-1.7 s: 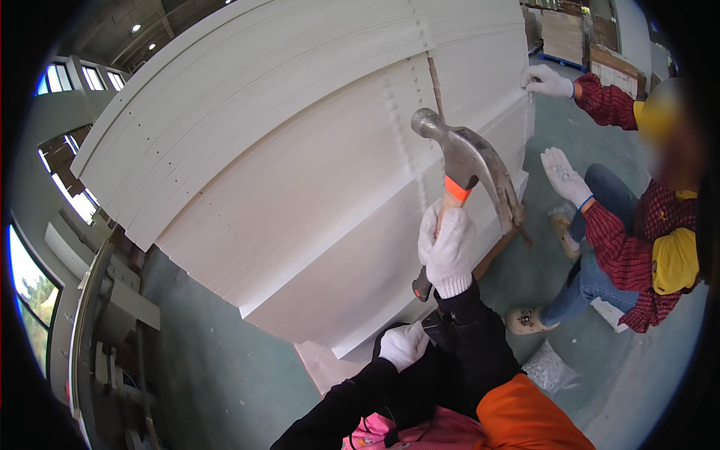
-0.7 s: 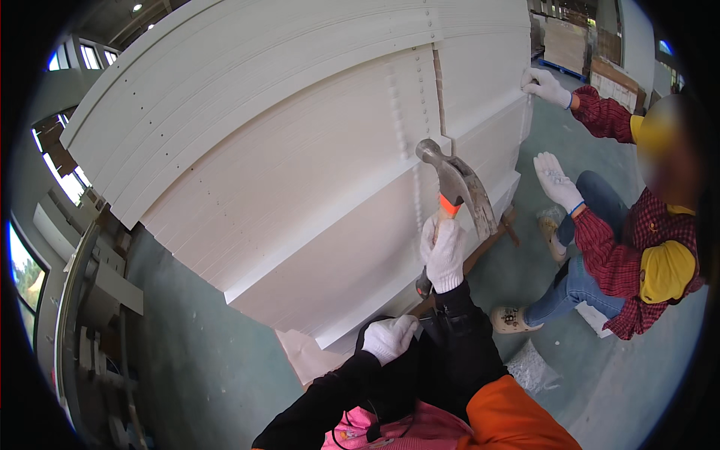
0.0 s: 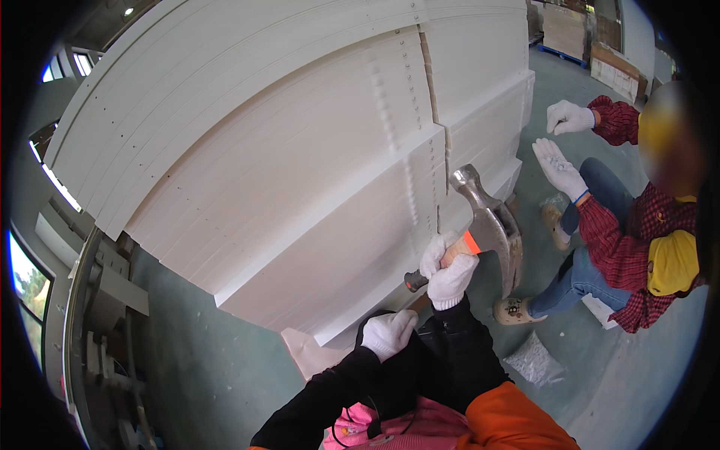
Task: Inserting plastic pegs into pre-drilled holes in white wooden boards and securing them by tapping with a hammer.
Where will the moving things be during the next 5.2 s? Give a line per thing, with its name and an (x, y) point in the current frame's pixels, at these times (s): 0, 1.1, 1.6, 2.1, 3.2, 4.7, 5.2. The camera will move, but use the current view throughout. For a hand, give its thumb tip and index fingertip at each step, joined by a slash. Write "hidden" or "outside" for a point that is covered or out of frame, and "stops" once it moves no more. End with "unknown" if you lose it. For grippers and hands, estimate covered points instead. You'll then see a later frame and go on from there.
claw hammer with orange and grey handle: (470, 242) (442, 262) (487, 315) (477, 341) (481, 370) hidden hidden
left hand: (413, 321)/(412, 316) (407, 320)/(406, 315) (409, 319)/(407, 314) (396, 317)/(399, 312) (334, 364)/(339, 368) (422, 334)/(427, 330) (428, 313)/(443, 316)
right hand: (452, 239)/(438, 256) (436, 268)/(431, 284) (488, 328)/(496, 333) (486, 349)/(493, 347) (446, 447)/outside (411, 358)/(418, 346) (424, 338)/(429, 333)

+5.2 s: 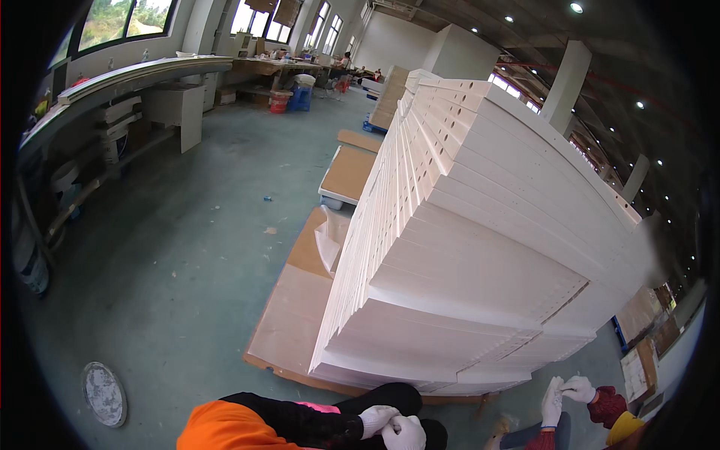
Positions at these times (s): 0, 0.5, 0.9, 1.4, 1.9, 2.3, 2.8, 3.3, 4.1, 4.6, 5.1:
left hand: (394, 411)/(400, 421) (394, 398)/(401, 405) (388, 392)/(395, 404) (382, 390)/(381, 406) (389, 399)/(387, 411) (418, 390)/(413, 403) (449, 387)/(443, 399) (447, 395)/(438, 406) (431, 386)/(423, 394) (425, 386)/(431, 392) (424, 386)/(429, 392)
right hand: (387, 425)/(393, 425) (390, 406)/(395, 405) (389, 399)/(393, 395) (380, 399)/(385, 392) (389, 404)/(394, 397) (412, 400)/(418, 393) (439, 402)/(451, 390) (442, 407)/(445, 398) (434, 398)/(438, 392) (599, 292)/(590, 288) (591, 281)/(579, 284)

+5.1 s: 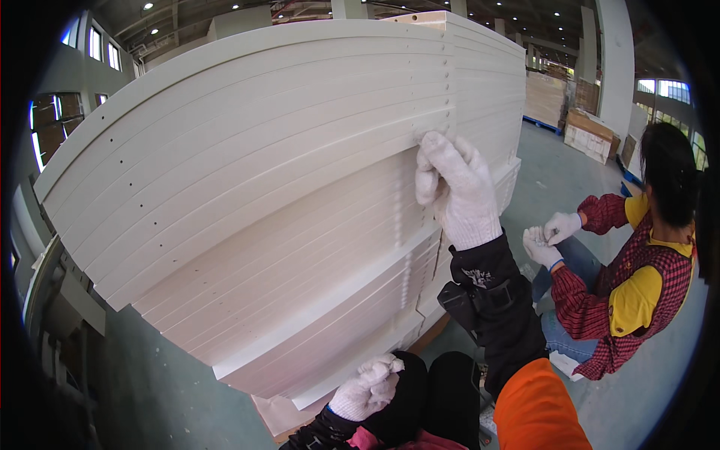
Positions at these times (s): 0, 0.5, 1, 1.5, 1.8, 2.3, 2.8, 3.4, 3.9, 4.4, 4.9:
white plastic peg: hidden hidden hidden hidden hidden hidden (489, 137) (423, 124) (414, 121) stops
left hand: (378, 368)/(391, 365) (373, 357)/(389, 356) (381, 277)/(394, 271) (403, 251)/(419, 251) (395, 248)/(409, 258) (403, 301)/(414, 294) (401, 309)/(419, 309) (394, 316)/(412, 307) (387, 308)/(407, 298) (389, 307)/(411, 293) (389, 269)/(409, 251)
right hand: (432, 135)/(421, 151) (427, 136)/(417, 139) (439, 125)/(420, 130) (432, 260)/(423, 241) (433, 269)/(434, 259) (496, 165)/(491, 177) (481, 138)/(471, 140) (433, 121)/(421, 127) (426, 120)/(418, 131) (422, 120)/(419, 125) (457, 135)/(443, 141)

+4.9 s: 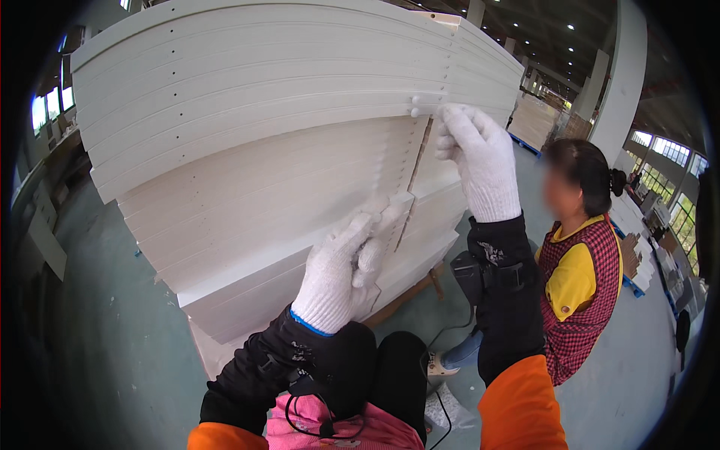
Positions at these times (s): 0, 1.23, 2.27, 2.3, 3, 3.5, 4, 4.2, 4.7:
white plastic peg: hidden hidden hidden hidden (442, 92) (415, 68) stops
left hand: (363, 220)/(383, 209) (363, 251)/(379, 245) (385, 233)/(399, 242) (391, 237)/(403, 247) (352, 221)/(370, 234) (373, 260)/(381, 260) (371, 188)/(391, 189) (362, 186)/(381, 186) (374, 189)/(392, 198)
right hand: (447, 114)/(433, 118) (431, 74)/(423, 81) (406, 223)/(392, 212) (405, 235)/(390, 223) (445, 104)/(440, 106) (428, 66)/(423, 75) (446, 71)/(440, 79) (430, 142)/(429, 141) (399, 187)/(400, 177)

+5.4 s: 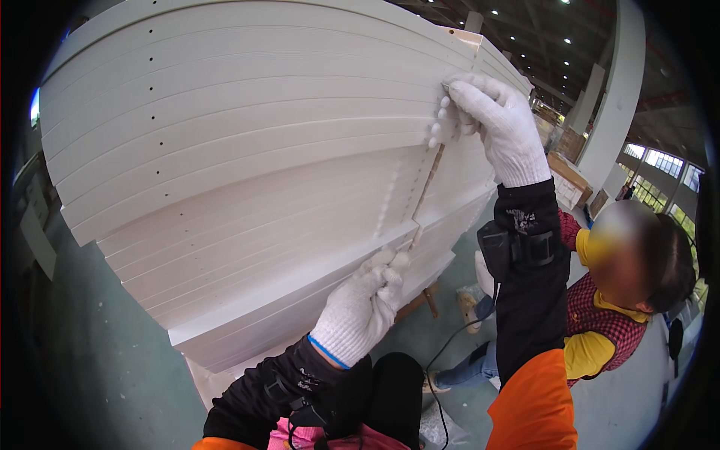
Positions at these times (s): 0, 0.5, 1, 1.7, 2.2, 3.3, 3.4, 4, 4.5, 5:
white plastic peg: hidden hidden hidden (448, 185) (448, 67) stops
white plastic peg: hidden hidden hidden hidden hidden hidden hidden hidden (484, 100) (445, 53)
left hand: (381, 268)/(391, 251) (389, 246)/(401, 228) (386, 224)/(401, 217) (353, 240)/(382, 234) (335, 249)/(363, 247) (379, 219)/(397, 216) (385, 223)/(404, 219) (421, 268)/(426, 285) (386, 238)/(414, 237) (379, 213)/(410, 209)
right hand: (459, 86)/(444, 89) (455, 83)/(447, 85) (416, 239)/(414, 222) (438, 189)/(440, 185) (457, 71)/(445, 72) (457, 160)/(449, 155) (432, 226)/(429, 208) (429, 286)/(423, 269) (478, 108)/(478, 109) (452, 53)/(457, 59)

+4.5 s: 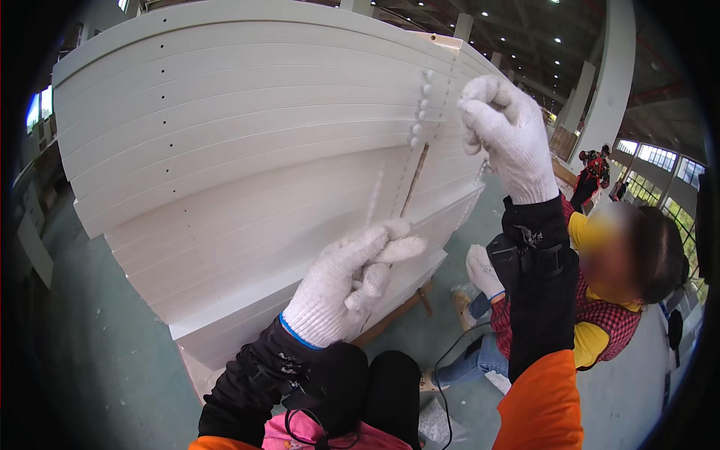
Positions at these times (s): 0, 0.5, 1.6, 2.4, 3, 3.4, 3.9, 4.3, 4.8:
white plastic peg: (460, 103) (429, 62) (457, 156) (433, 62) stops
white plastic peg: hidden hidden hidden hidden hidden hidden (447, 97) (443, 48) (438, 50)
left hand: (377, 233)/(403, 232) (370, 209)/(399, 206) (396, 216)/(417, 232) (373, 232)/(397, 237) (382, 207)/(410, 211) (381, 197)/(402, 222) (381, 195)/(412, 215) (354, 217)/(389, 221) (345, 217)/(377, 221)
right hand: (458, 111)/(459, 112) (434, 60)/(440, 66) (459, 163)/(454, 153) (439, 63)/(436, 69) (441, 59)/(435, 67) (412, 223)/(409, 206) (449, 115)/(445, 107) (449, 49)/(444, 52) (442, 49)/(441, 54)

